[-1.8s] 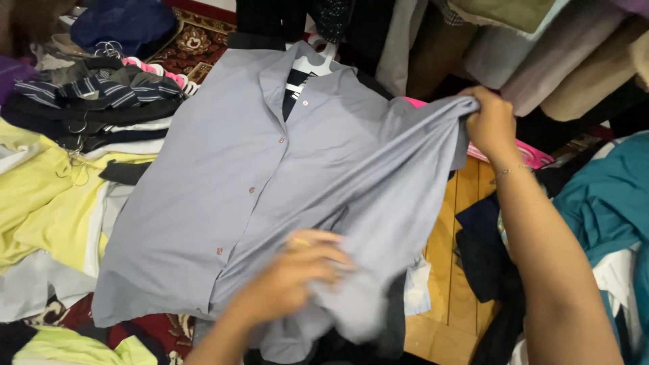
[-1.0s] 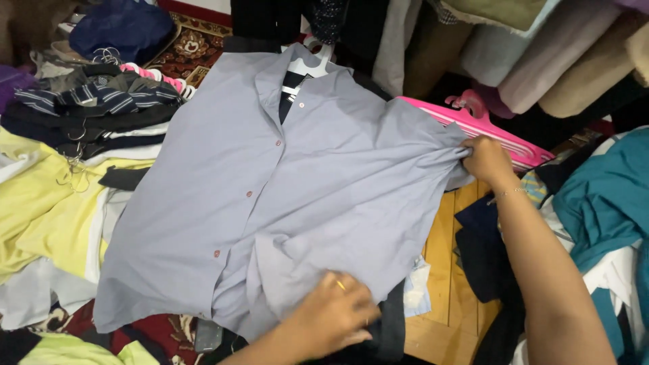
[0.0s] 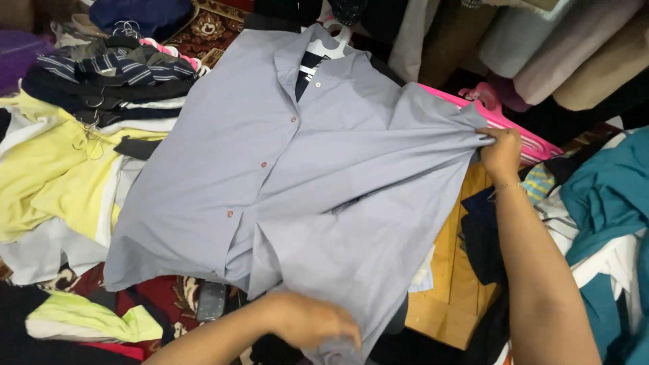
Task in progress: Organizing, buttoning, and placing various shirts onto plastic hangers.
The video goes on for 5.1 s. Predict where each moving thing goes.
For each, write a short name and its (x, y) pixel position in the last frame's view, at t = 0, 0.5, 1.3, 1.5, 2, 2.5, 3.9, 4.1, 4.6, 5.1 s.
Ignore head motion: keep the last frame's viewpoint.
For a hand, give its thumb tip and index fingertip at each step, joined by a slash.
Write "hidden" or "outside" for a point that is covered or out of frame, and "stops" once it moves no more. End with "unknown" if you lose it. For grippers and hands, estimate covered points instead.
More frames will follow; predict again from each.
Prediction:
grey-blue button-up shirt on white hanger: (294, 188) (305, 178) (302, 161) (301, 160) (300, 157) (297, 137) (307, 172) (300, 185) (301, 182) (289, 182)
left hand: (324, 331)/(358, 348) (361, 270)/(384, 263) (310, 160)/(310, 140) (311, 161)/(312, 142) (312, 162)/(313, 143) (314, 178)/(312, 154) (118, 228)/(120, 229) (76, 216)/(82, 214) (185, 256)/(190, 277) (271, 295)/(287, 315)
right hand: (495, 150)/(478, 128) (535, 116)/(541, 100) (365, 102)/(383, 77) (364, 99)/(381, 73) (349, 87)/(359, 59) (352, 51)/(362, 29) (343, 303)/(346, 307) (386, 333)/(392, 349) (363, 327)/(357, 327) (396, 253)/(394, 245)

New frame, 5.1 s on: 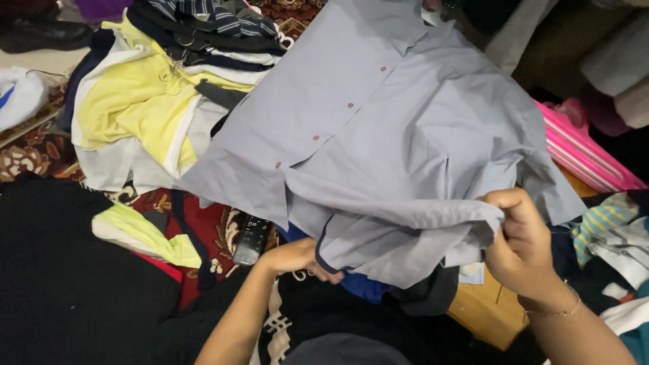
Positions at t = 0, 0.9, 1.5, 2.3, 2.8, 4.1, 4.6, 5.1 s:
grey-blue button-up shirt on white hanger: (380, 137) (374, 148) (378, 151) (381, 147) (384, 146) (381, 148) stops
left hand: (329, 244)/(336, 268) (232, 255)/(225, 264) (201, 164)/(208, 158) (206, 185)/(195, 175) (261, 193)/(267, 184) (269, 209)/(262, 195) (280, 212)/(288, 204) (387, 207)/(393, 203)
right hand: (486, 220)/(484, 214) (391, 315)/(385, 298) (373, 269)/(360, 248) (360, 271)/(359, 254) (358, 248)/(361, 248) (358, 271)/(347, 259) (377, 256)/(371, 261) (576, 194)/(581, 191)

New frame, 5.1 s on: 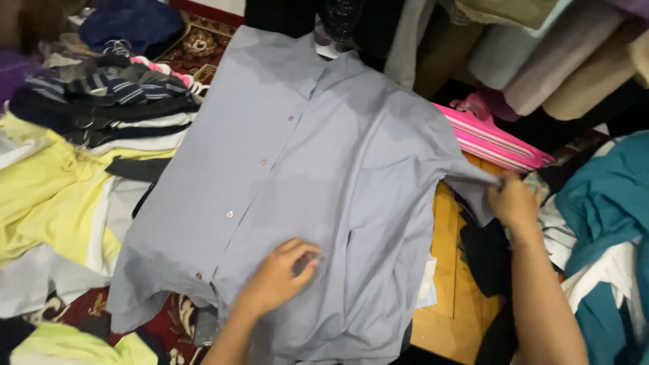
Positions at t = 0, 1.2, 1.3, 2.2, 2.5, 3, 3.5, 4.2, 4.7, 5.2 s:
grey-blue button-up shirt on white hanger: (299, 198) (287, 182) (290, 182) (296, 174) (293, 174) stops
left hand: (314, 265)/(320, 256) (368, 253)/(381, 233) (364, 241)/(376, 225) (444, 222)/(438, 171) (412, 187)/(418, 159) (408, 191)/(409, 188) (407, 188)/(414, 176) (382, 164)/(385, 163) (376, 163)/(381, 166) (393, 170)/(392, 171)
right hand: (493, 189)/(498, 185) (409, 183)/(404, 179) (427, 175)/(411, 174) (439, 186)/(439, 193) (448, 177)/(440, 177) (415, 204)/(424, 179) (437, 199)/(440, 185) (400, 233)/(395, 211) (420, 238)/(412, 228) (413, 195)/(418, 176)

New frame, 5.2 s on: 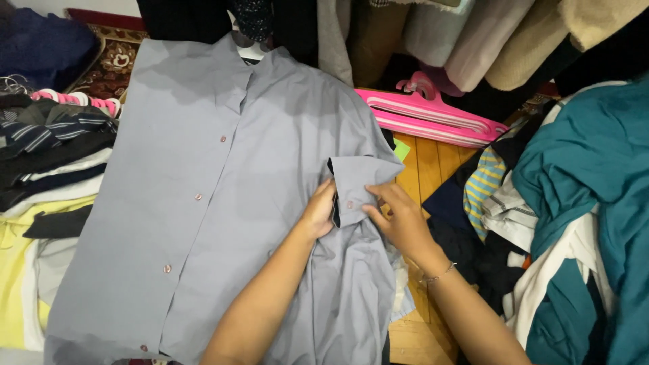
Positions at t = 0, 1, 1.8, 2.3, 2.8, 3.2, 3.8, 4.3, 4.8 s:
grey-blue button-up shirt on white hanger: (233, 208) (235, 209) (239, 208) (238, 196) stops
left hand: (344, 178)/(345, 177) (359, 193)/(369, 181) (346, 173)/(341, 145) (356, 187)/(356, 156) (358, 191)/(358, 159) (361, 189)/(361, 160) (301, 157)/(310, 143) (230, 152)/(214, 138) (186, 202)/(193, 194)
right hand: (366, 209)/(368, 188) (367, 208)/(372, 201) (379, 147)/(374, 144) (366, 135)/(368, 127) (400, 128)/(404, 112) (400, 129)/(397, 107) (329, 128)/(336, 116) (271, 101)/(269, 84) (273, 111)/(271, 89)

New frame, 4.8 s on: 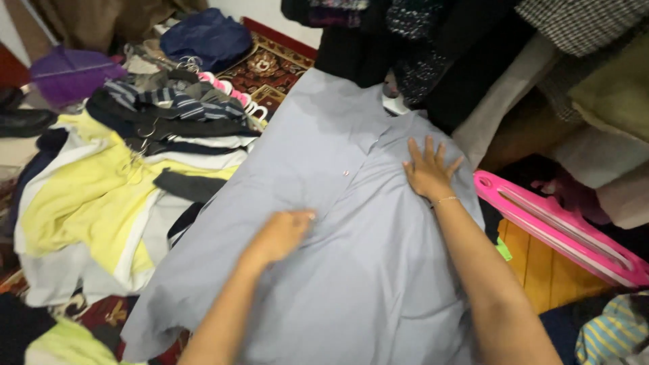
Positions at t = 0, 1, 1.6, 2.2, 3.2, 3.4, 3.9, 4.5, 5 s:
teal long-sleeved shirt: outside outside outside outside outside outside outside (635, 355) (498, 244)
left hand: (305, 217)/(308, 210) (363, 257)/(355, 229) outside outside outside (591, 320)/(637, 338) (515, 287)/(528, 279) (471, 210)/(480, 197) (367, 176)/(371, 174)
right hand: (403, 163)/(408, 143) (431, 305)/(423, 277) outside outside outside outside outside outside outside

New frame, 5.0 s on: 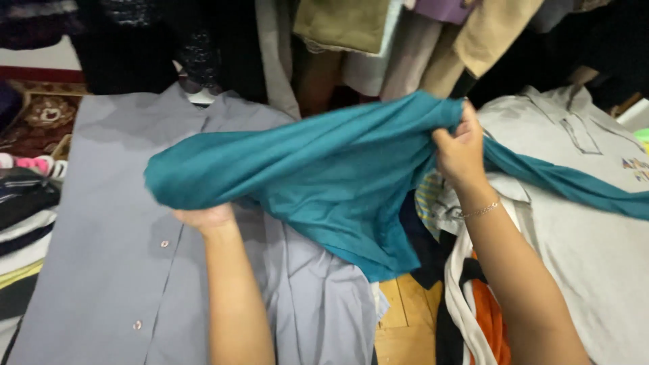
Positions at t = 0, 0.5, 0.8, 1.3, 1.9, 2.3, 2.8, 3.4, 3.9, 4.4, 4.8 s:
teal long-sleeved shirt: (335, 172) (289, 208) (278, 215) (279, 185) (267, 208) (273, 248) (284, 250) stops
pink plastic hanger: hidden hidden hidden hidden hidden hidden hidden (368, 128) (370, 130) (357, 133) (323, 140)
left hand: (189, 177)/(191, 172) (168, 199)/(173, 192) (157, 223)/(171, 212) (117, 166)/(134, 156) (108, 274)/(116, 285) (113, 336)/(108, 361) (231, 202)/(240, 192) (320, 149)/(324, 138) (320, 155)/(322, 144) (312, 136)/(294, 131) (254, 148)/(247, 138)
right hand: (431, 130)/(438, 111) (389, 169)/(400, 143) (389, 218)/(381, 183) (381, 114)/(383, 100) (404, 245)/(402, 230) (412, 300)/(413, 283) (392, 178)/(395, 173) (392, 147)/(392, 138) (384, 146)/(376, 139) (379, 149)/(368, 144) (348, 168)/(345, 124)

